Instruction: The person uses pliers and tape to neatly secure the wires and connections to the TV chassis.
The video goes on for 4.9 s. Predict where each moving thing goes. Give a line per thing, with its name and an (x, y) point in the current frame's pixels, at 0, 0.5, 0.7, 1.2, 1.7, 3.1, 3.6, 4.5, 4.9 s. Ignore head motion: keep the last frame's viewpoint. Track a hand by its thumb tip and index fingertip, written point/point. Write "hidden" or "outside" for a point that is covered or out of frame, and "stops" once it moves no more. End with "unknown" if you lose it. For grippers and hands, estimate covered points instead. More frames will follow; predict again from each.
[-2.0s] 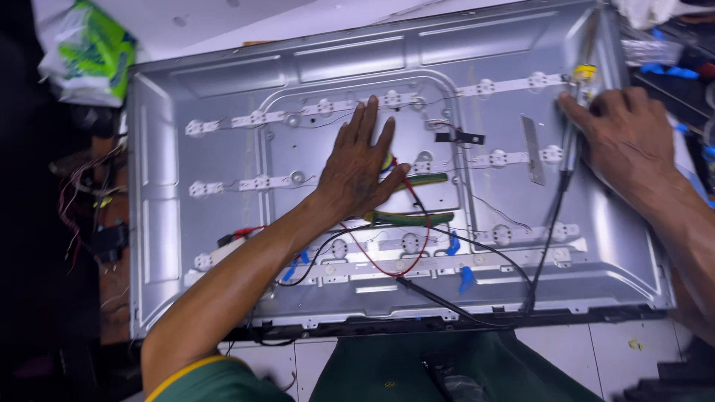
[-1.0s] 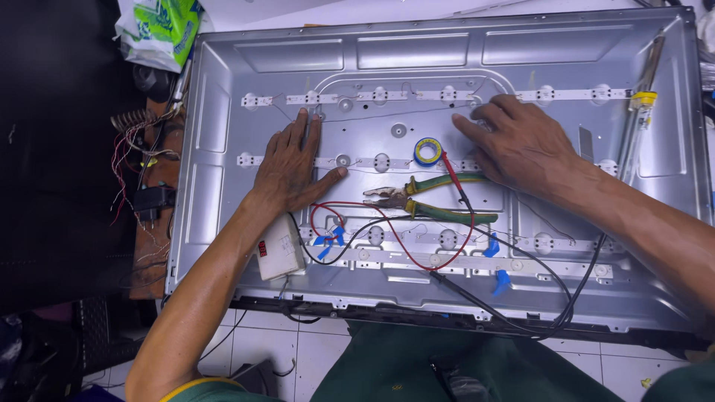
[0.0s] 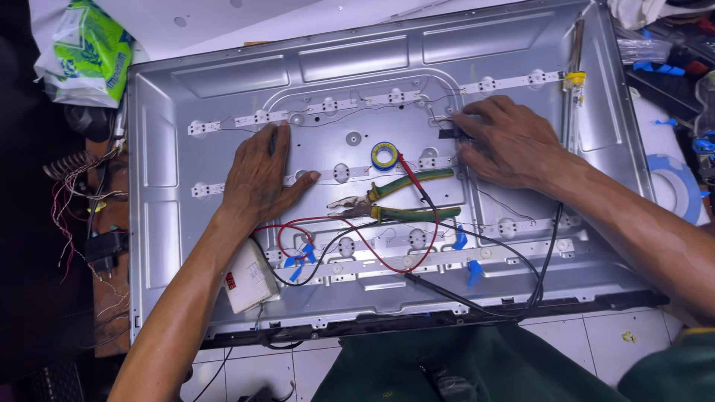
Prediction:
small blue and yellow spool: (384, 156) (384, 156) (384, 156) (386, 149) (399, 147) (475, 172) (470, 175) (286, 237) (282, 236)
soldering iron with yellow collar: (574, 100) (574, 100) (574, 100) (574, 100) (574, 100) (574, 100) (574, 105) (191, 125) (171, 125)
left hand: (320, 172)/(285, 125) (315, 168)/(284, 129) (341, 165)/(332, 131) (392, 164)/(389, 154) (402, 164)/(404, 157) (479, 183)/(482, 176) (474, 187)/(464, 180) (284, 251)/(272, 256) (282, 248)/(272, 246)
right hand: (459, 148)/(453, 121) (454, 150)/(443, 129) (459, 155)/(450, 135) (431, 200)/(424, 180) (421, 166)/(414, 138) (487, 155)/(479, 148) (563, 133)/(580, 115) (203, 157)/(187, 141) (175, 153)/(165, 138)

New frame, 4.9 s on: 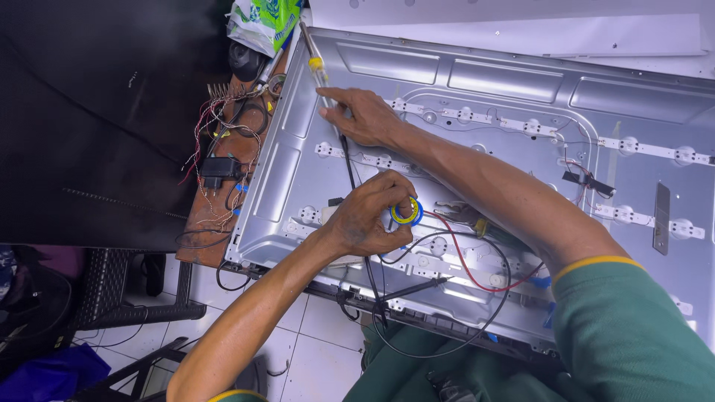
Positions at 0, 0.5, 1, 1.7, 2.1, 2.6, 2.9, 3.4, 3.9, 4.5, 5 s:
small blue and yellow spool: (407, 211) (484, 186) (599, 188) (627, 199) (676, 189) (577, 170) (534, 161) (479, 150) stops
flat metal cutter blade: (661, 218) (661, 218) (661, 218) (661, 218) (674, 218) (692, 218) (681, 201) outside outside outside outside
left hand: (405, 221)/(402, 215) (479, 198)/(499, 172) (589, 201)/(630, 144) (605, 206)/(670, 157) (658, 205)/outside (513, 170)/(530, 149) (463, 161)/(483, 140) (514, 182)/(533, 155) (638, 252)/(678, 226) (672, 266)/(682, 215) (639, 238)/(644, 185)
right hand: (323, 109)/(317, 93) (505, 117)/(485, 120) (620, 198)/(620, 163) (659, 199)/(648, 182) (703, 194)/(692, 180) (689, 220)/(700, 212) (671, 216)/(677, 210) (707, 192)/(705, 183) (708, 235)/(692, 207) (706, 229)/(690, 197) outside/(700, 206)

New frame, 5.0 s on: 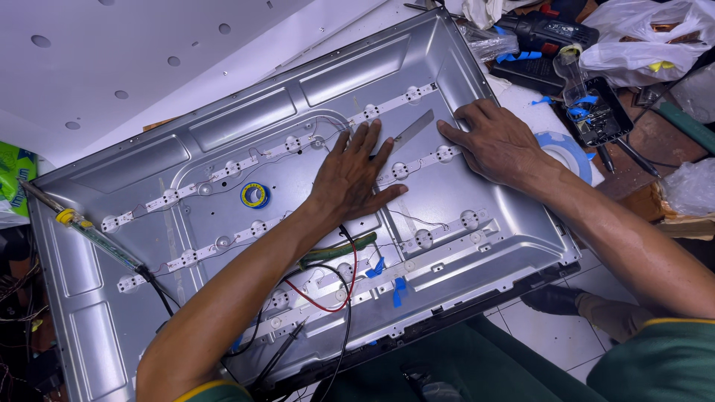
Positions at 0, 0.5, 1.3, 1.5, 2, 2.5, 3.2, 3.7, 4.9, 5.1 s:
left hand: (407, 190)/(390, 141) (400, 207)/(383, 154) (383, 208)/(367, 159) (382, 214)/(365, 164) (373, 226)/(358, 175) stops
right hand: (467, 143)/(443, 127) (447, 118)/(426, 99) (442, 66)/(457, 62) (430, 13)/(454, 24) (367, 155)/(345, 139) (372, 155)/(349, 142) (473, 36)/outside (373, 184)/(368, 168) (339, 210)/(326, 192) (339, 212)/(328, 193)

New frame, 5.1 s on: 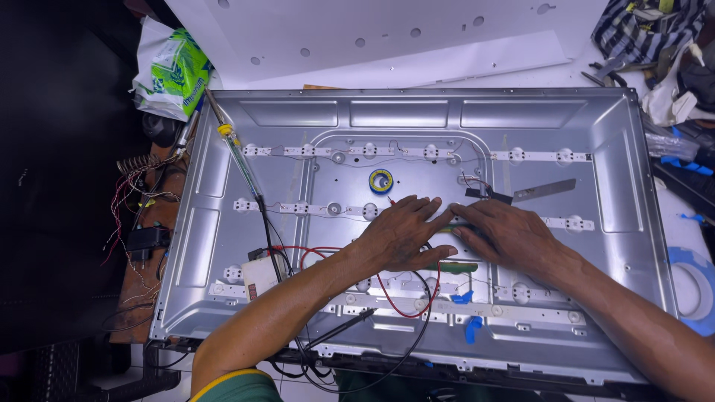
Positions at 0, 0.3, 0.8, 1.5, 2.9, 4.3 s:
soldering iron with yellow collar: (235, 150) (235, 150) (235, 150) (235, 150) (235, 150) (217, 133)
left hand: (455, 250)/(453, 210) (453, 245)/(454, 210) (452, 242)/(453, 210) (452, 240)/(451, 208) (448, 232)/(448, 210) (235, 159)/(219, 170)

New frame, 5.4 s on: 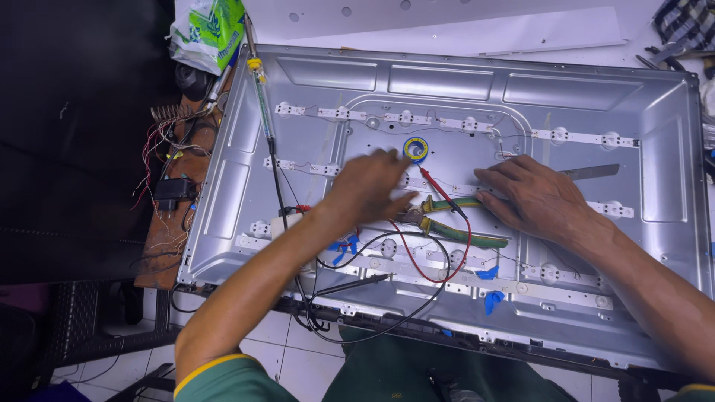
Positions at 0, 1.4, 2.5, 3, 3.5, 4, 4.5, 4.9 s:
small blue and yellow spool: (416, 150) (416, 150) (416, 150) (416, 150) (416, 150) (416, 150) (422, 150) (385, 167)
left hand: (412, 195)/(398, 172) (414, 182)/(397, 185) (490, 208)/(466, 198) (491, 203)/(459, 202) (486, 203)/(458, 202) (497, 212)/(478, 143) (434, 172)/(430, 150) (368, 187)/(355, 177)
right hand: (481, 197)/(477, 177) (476, 201)/(473, 183) (535, 212)/(541, 173) (530, 170)/(552, 123) (505, 176)/(519, 122) (502, 193)/(509, 139) (497, 189)/(502, 149) (517, 181)/(520, 166)

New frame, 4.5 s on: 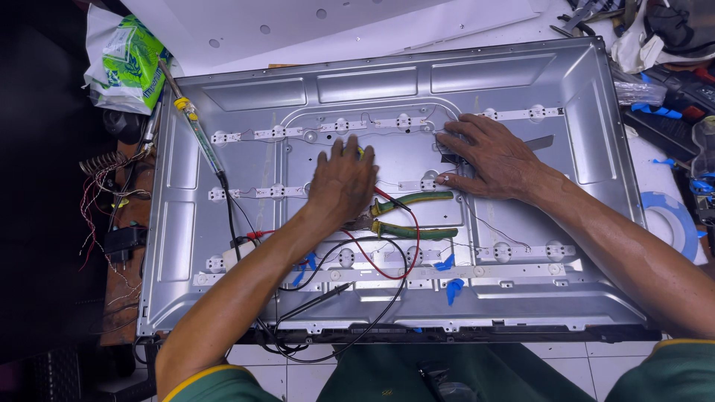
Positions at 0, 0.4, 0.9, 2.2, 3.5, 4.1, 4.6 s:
small blue and yellow spool: (360, 155) (326, 179) (285, 208) stops
left hand: (377, 174)/(370, 152) (317, 200)/(303, 192) (377, 182)/(369, 154) (415, 166)/(413, 127) (431, 153)/(433, 117) stops
right hand: (437, 180)/(437, 140) (455, 169)/(458, 152) (471, 153)/(455, 130) (465, 133)/(447, 112) (463, 128)/(448, 112) (490, 71)/(492, 44) (458, 129)/(454, 113)

